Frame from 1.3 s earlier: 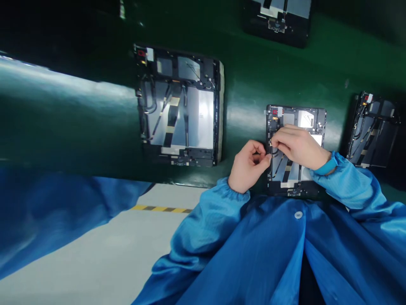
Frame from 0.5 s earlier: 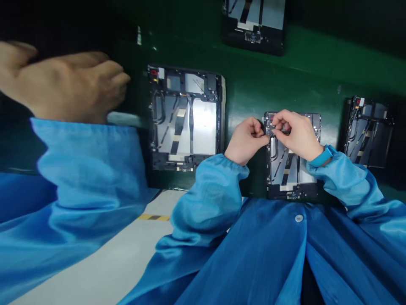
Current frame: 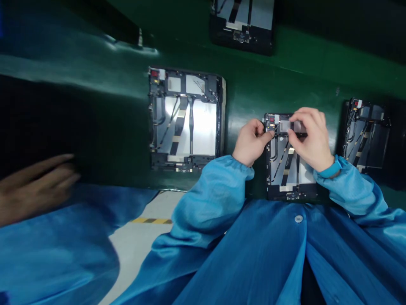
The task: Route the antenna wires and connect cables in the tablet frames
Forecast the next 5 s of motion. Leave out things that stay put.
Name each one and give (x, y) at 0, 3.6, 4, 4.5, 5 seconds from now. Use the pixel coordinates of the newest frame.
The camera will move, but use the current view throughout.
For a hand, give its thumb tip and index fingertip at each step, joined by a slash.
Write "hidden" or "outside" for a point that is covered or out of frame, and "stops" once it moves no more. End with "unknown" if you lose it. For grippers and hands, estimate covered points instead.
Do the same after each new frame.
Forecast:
open black tablet frame: (243, 21) (309, 121) (307, 147) (305, 155) (306, 156)
left hand: (273, 133)/(259, 134) (341, 223)/(337, 216) (289, 155)/(283, 140) (298, 141)/(298, 143) (294, 143)/(294, 144)
right hand: (293, 131)/(289, 123) (344, 84)/(348, 81) (315, 134)/(330, 114) (316, 107)/(308, 105) (317, 109)/(310, 114)

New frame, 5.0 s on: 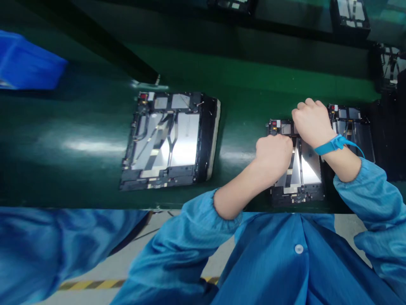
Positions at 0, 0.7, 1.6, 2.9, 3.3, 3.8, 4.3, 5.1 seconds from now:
open black tablet frame: (296, 163) (295, 161) (294, 162) (295, 161) (296, 163) (275, 167) stops
left hand: (281, 149)/(283, 152) (274, 152)/(273, 155) (271, 147)/(266, 138) (271, 136)/(272, 138) (274, 136)/(273, 139) (265, 142)/(262, 143) (265, 158)/(271, 155) (293, 144)/(294, 147)
right hand: (297, 114)/(293, 122) (289, 121)/(286, 119) (295, 147)/(289, 150) (309, 146)/(306, 141) (311, 146)/(310, 141) (299, 145)/(294, 138) (301, 153)/(294, 151) (313, 151)/(307, 148)

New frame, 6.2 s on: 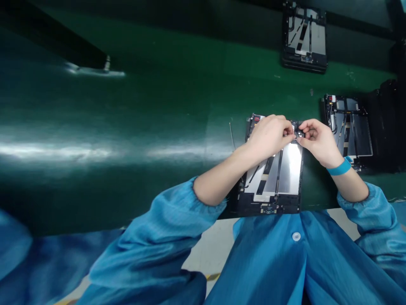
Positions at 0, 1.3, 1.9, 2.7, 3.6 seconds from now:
open black tablet frame: (273, 167) (265, 166) (269, 163) (278, 159) (284, 162)
left hand: (290, 134)/(289, 138) (238, 173)/(242, 175) (254, 188)/(247, 159) (257, 180)/(247, 156) (256, 161)/(248, 153)
right hand: (298, 140)/(299, 130) (274, 149)/(271, 128) (253, 166)/(249, 175) (253, 155)/(248, 162) (260, 138)/(251, 142)

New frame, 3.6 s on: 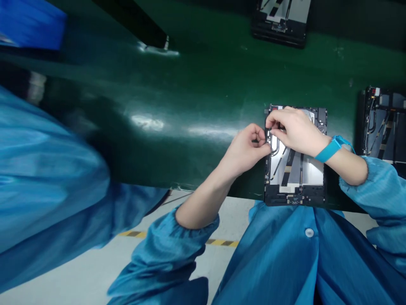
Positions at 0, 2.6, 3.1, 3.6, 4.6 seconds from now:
open black tablet frame: (296, 156) (173, 112) stops
open black tablet frame: (282, 17) outside outside (296, 31) (304, 159)
open black tablet frame: hidden hidden (367, 64) (378, 133) (387, 127)
left hand: (270, 150)/(264, 141) outside/(212, 13) (253, 16)/(230, 14) (278, 57)/(263, 57) (286, 145)/(285, 143)

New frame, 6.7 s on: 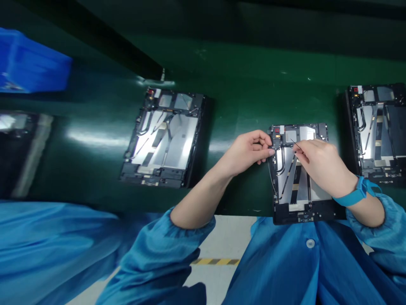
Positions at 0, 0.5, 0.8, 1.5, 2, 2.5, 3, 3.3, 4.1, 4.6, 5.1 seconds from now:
open black tablet frame: (301, 174) (303, 173) (303, 173) (293, 175) stops
left hand: (277, 154)/(269, 147) (275, 149)/(272, 149) (273, 141)/(273, 149) (273, 143)/(270, 148) (270, 141)/(266, 150) (281, 167)/(284, 163) (307, 145)/(308, 149) (308, 145)/(310, 149) (311, 142)/(311, 145) stops
right hand: (302, 152)/(293, 155) (302, 156)/(296, 157) (311, 153)/(306, 154) (314, 163)/(307, 162) (319, 156)/(315, 154) (318, 160)/(314, 161) (322, 150)/(324, 150) (325, 149)/(327, 149) (319, 145)/(326, 140) (317, 148)/(323, 144) (317, 148)/(322, 144)

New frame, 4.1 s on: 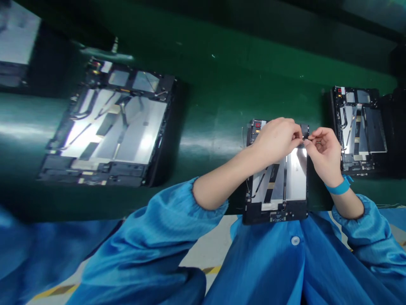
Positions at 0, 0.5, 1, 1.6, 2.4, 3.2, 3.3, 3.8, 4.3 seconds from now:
left hand: (296, 139)/(297, 142) (295, 140)/(295, 144) (295, 139)/(295, 143) (295, 139)/(296, 142) (247, 176)/(247, 175) (254, 178)/(240, 175) (254, 176)/(240, 171) (253, 174)/(237, 168) (250, 161)/(240, 160)
right hand: (305, 142)/(312, 137) (303, 145)/(308, 141) (303, 144)/(308, 141) (303, 145)/(306, 141) (253, 177)/(251, 184) (255, 156)/(247, 166) (255, 154)/(246, 163) (254, 150)/(245, 161) (256, 143)/(247, 151)

